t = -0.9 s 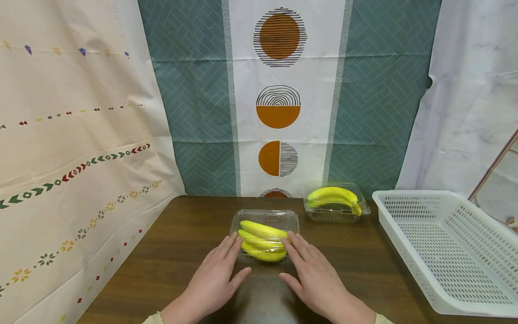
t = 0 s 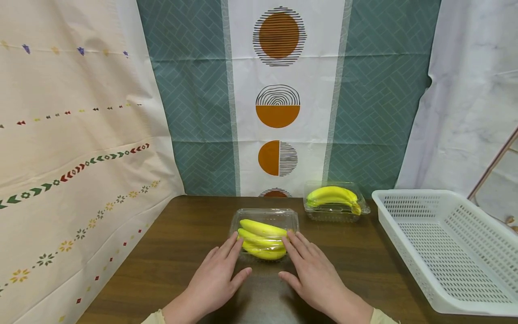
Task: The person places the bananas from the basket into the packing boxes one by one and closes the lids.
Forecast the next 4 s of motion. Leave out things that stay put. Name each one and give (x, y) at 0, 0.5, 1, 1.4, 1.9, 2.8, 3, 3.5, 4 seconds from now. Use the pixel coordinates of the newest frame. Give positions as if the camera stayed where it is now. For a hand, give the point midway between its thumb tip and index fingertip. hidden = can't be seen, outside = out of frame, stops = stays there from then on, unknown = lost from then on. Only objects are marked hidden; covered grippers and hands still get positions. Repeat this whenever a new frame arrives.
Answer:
clear plastic box of bananas: (264, 234) (264, 231) (264, 228) (265, 226) (266, 222) (267, 217) (267, 215) (269, 213) (269, 208)
left hand: (244, 255) (245, 251) (245, 247) (246, 244) unknown
right hand: (279, 256) (279, 252) (279, 248) (279, 245) unknown

